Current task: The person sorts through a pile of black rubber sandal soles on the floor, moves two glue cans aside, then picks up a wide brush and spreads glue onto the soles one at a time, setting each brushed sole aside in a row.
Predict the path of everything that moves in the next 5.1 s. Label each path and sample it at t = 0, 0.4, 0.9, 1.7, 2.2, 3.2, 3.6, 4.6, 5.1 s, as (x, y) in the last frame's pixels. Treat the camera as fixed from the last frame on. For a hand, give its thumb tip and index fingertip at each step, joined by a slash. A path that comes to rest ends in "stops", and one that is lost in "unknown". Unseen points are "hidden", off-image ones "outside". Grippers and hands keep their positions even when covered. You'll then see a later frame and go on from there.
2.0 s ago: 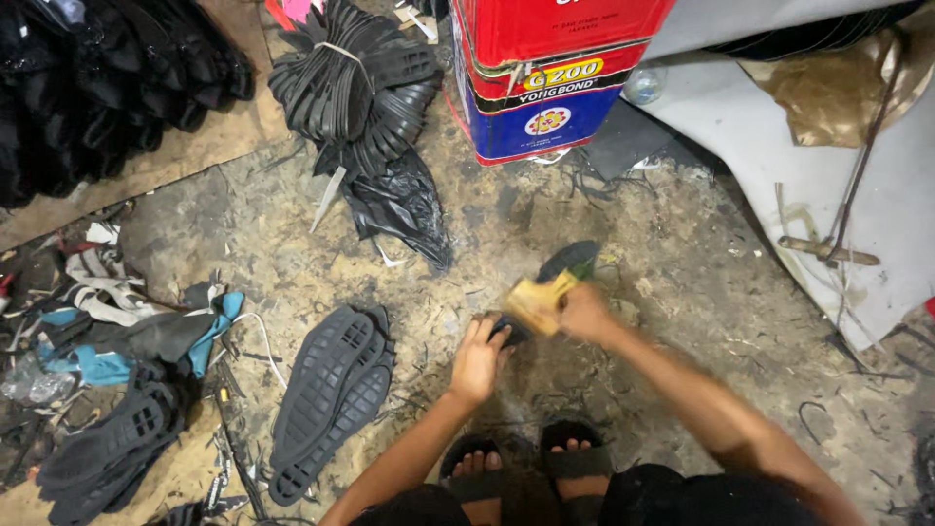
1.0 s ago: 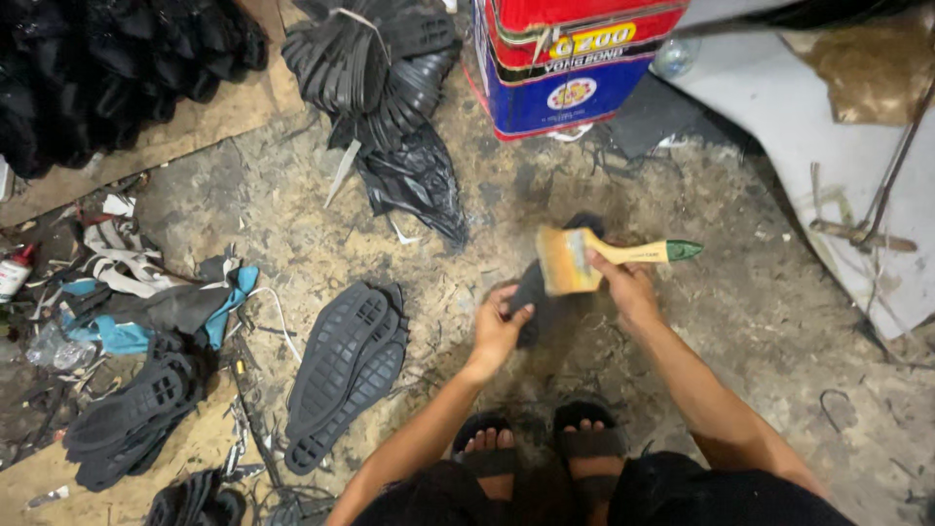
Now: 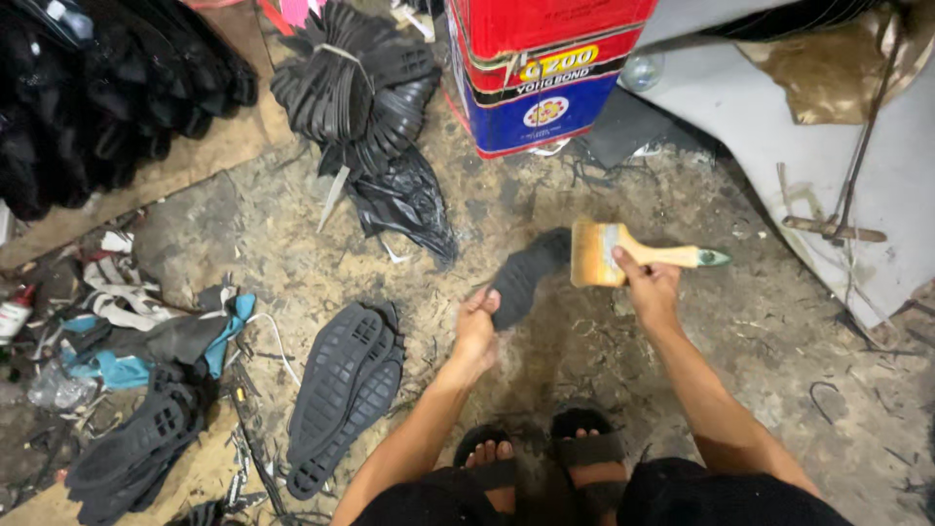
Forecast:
wide paintbrush with green-tipped wooden handle: (625, 254) (710, 236) (707, 233) (700, 225) (524, 303) (609, 207) (640, 261) (507, 255) (625, 227)
black rubber sandal sole: (529, 272) (79, 358) (469, 233) (539, 263) (525, 281) (535, 278) (540, 251) (512, 288) (523, 256)
left hand: (493, 287)/(498, 277) (190, 375)/(84, 394) (434, 269)/(433, 245) (508, 314)/(512, 287) (509, 376)/(513, 342) (525, 311)/(516, 295) (546, 257)/(529, 254) (498, 374)/(494, 336) (506, 323)/(504, 295)
right hand: (624, 245)/(633, 241) (704, 233)/(708, 228) (705, 233)/(704, 228) (695, 224)/(692, 215) (526, 309)/(531, 296) (594, 218)/(613, 218) (611, 263)/(623, 244) (492, 264)/(491, 249) (593, 220)/(601, 230)

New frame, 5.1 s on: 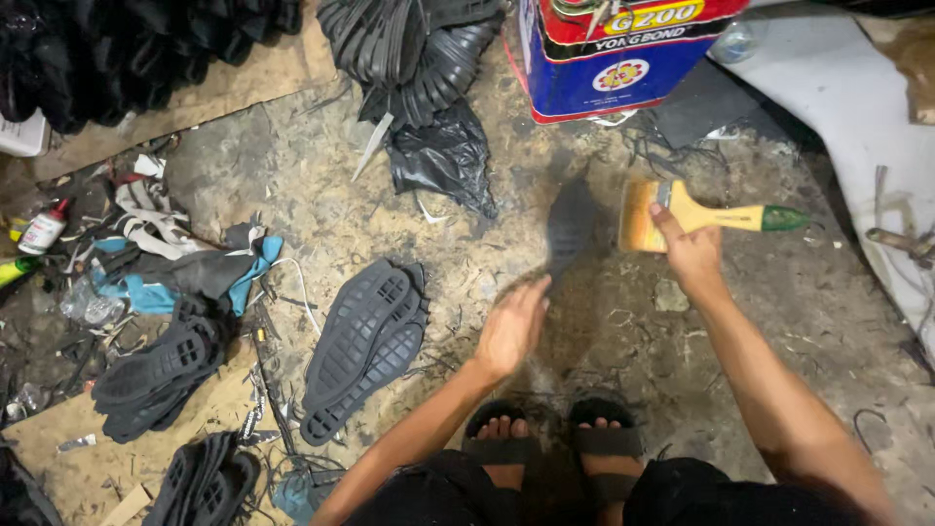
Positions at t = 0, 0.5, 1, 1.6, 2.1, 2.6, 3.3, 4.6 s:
wide paintbrush with green-tipped wooden handle: (687, 216) (539, 307) (600, 227) (670, 244) (667, 250) (671, 264) (569, 292) (623, 209)
black rubber sandal sole: (567, 234) (558, 260) (545, 275) (536, 246) (266, 215) stops
black rubber sandal sole: (355, 329) (355, 329) (355, 329) (355, 329) (355, 329) (453, 258) (572, 255) (568, 258)
left hand: (541, 303)/(542, 273) (518, 351)/(518, 316) (522, 358)/(522, 320) (492, 278)/(499, 273) (335, 282)/(298, 275) (466, 266)/(447, 255) (533, 360)/(533, 326) (539, 353)/(534, 336)
right hand: (652, 204)/(658, 217) (559, 266)/(555, 243) (575, 246)/(569, 226) (647, 242)/(656, 230) (640, 249)/(645, 238) (642, 266)/(650, 260) (566, 293)/(570, 280) (599, 233)/(605, 212)

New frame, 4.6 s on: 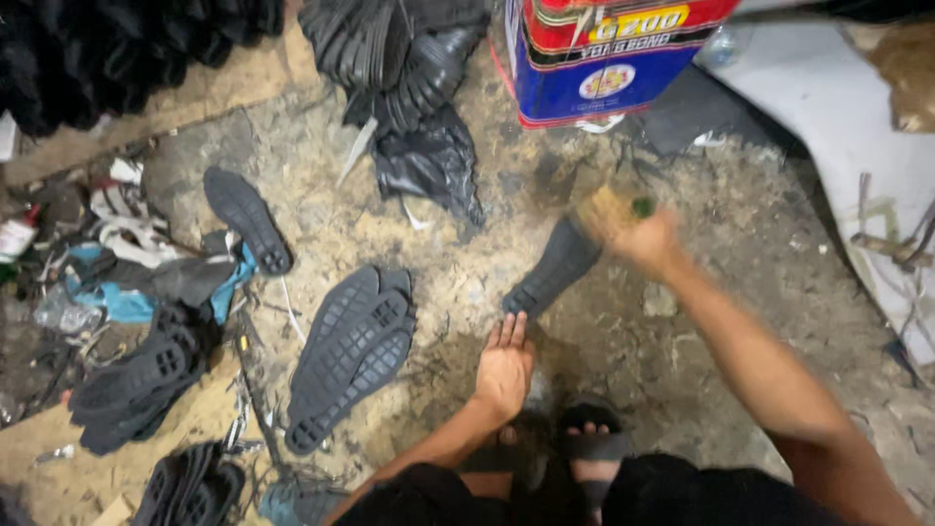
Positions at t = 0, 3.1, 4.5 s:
wide paintbrush with green-tipped wooden handle: (611, 215) (778, 265) (634, 209)
black rubber sandal sole: (557, 263) (361, 147) (565, 290)
left hand: (528, 359)/(523, 342) (370, 214)/(355, 197) (551, 382)/(546, 342)
right hand: (587, 239)/(593, 217) (747, 248)/(753, 240) (593, 227)/(603, 212)

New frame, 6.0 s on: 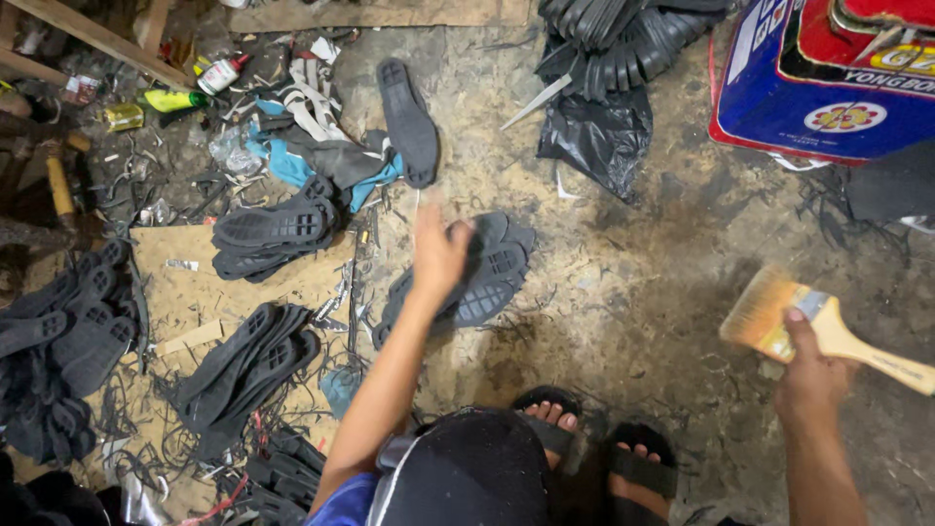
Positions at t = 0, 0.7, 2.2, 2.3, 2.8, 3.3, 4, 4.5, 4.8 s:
wide paintbrush with green-tipped wooden handle: (818, 329) (819, 346) (866, 272) (835, 318) (869, 372) (814, 255) (859, 360) outside (928, 358)
black rubber sandal sole: (465, 278) (709, 281) (704, 286) (700, 287) (754, 279) (688, 292) (697, 290) (422, 72) (671, 312)
left hand: (467, 222)/(436, 192) (650, 314)/(649, 279) (648, 316)/(650, 302) (708, 287)/(708, 256) (723, 282)/(720, 251) (608, 363)/(634, 333) (653, 330)/(642, 303) (567, 186)/(546, 142) (654, 337)/(686, 309)
right hand: (795, 315)/(815, 305) (786, 325)/(795, 325) (823, 252)/(838, 256) (801, 288)/(824, 279) (841, 341)/(837, 339) (767, 261)/(774, 246) (829, 331)/(823, 340) (934, 338)/outside (919, 331)/outside

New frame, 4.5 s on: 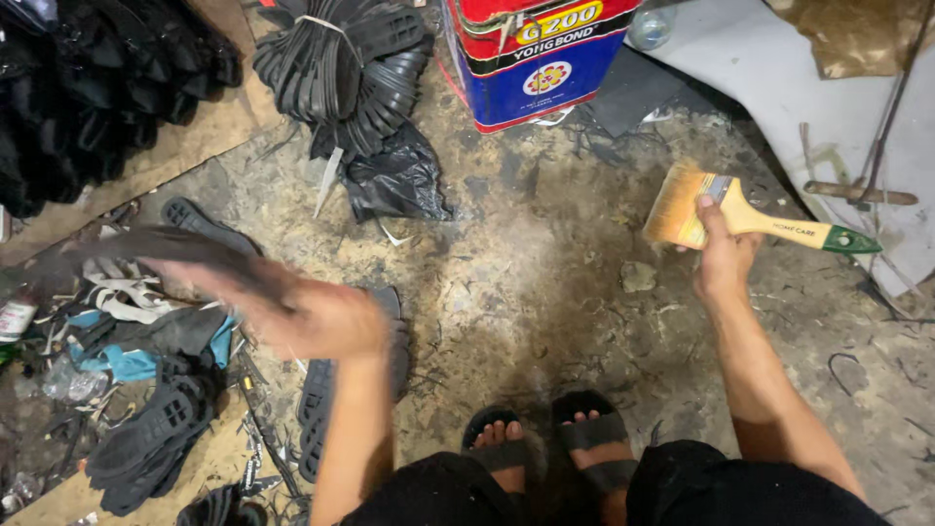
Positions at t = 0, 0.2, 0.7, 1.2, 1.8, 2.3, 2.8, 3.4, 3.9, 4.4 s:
wide paintbrush with green-tipped wooden handle: (736, 213) (711, 216) (740, 212) (696, 228) (636, 235) (549, 274) (615, 179) (554, 255) (668, 199) (528, 291)
black rubber sandal sole: (139, 260) (539, 284) (105, 298) (503, 274) (594, 273) (561, 252) (557, 254) (561, 251) (564, 246) (532, 263)
left hand: (346, 268)/(294, 250) (537, 314)/(544, 278) (248, 309)/(180, 311) (484, 309)/(491, 281) (553, 326)/(537, 271) (525, 356)/(521, 326) (529, 347)/(522, 333) (524, 346)/(522, 333) (533, 308)/(526, 277) (512, 313)/(505, 288)
right hand: (702, 202)/(716, 198) (692, 201)/(712, 195) (709, 197)/(727, 190) (664, 220)/(676, 207) (618, 230)/(614, 221) (573, 231)/(585, 227) (585, 200)/(590, 190) (553, 230)/(560, 213) (631, 197)/(643, 193) (527, 285)/(526, 263)

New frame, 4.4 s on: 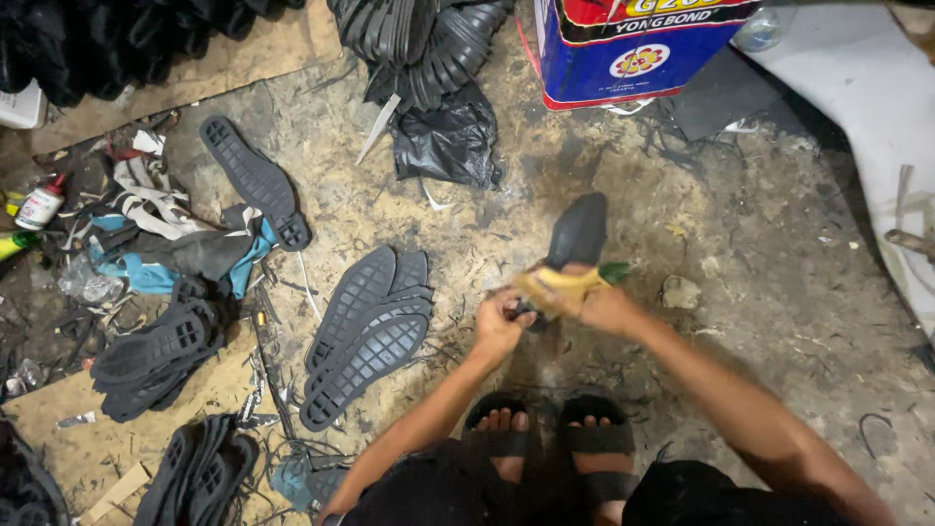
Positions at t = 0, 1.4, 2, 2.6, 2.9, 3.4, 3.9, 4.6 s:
wide paintbrush with green-tipped wooden handle: (562, 285) (665, 273) (690, 280) (689, 182) (621, 226) (700, 170) (680, 189) (701, 167)
black rubber sandal sole: (567, 256) (249, 159) stops
black rubber sandal sole: hidden (393, 340) (621, 236) (619, 225) (629, 216) (622, 220) (615, 224) (617, 237)
left hand: (543, 304)/(540, 277) (393, 385)/(357, 320) (607, 282)/(583, 230) (574, 326)/(585, 290) (580, 317)/(583, 280) (580, 309)/(585, 286) (581, 309)/(582, 291) (583, 324)/(586, 306)
right hand: (564, 278)/(567, 255) (638, 276)/(647, 268) (667, 289)/(689, 290) (656, 202)/(665, 191) (616, 219)/(618, 201) (667, 190)/(680, 187) (642, 211)/(647, 200) (648, 194)/(663, 195)

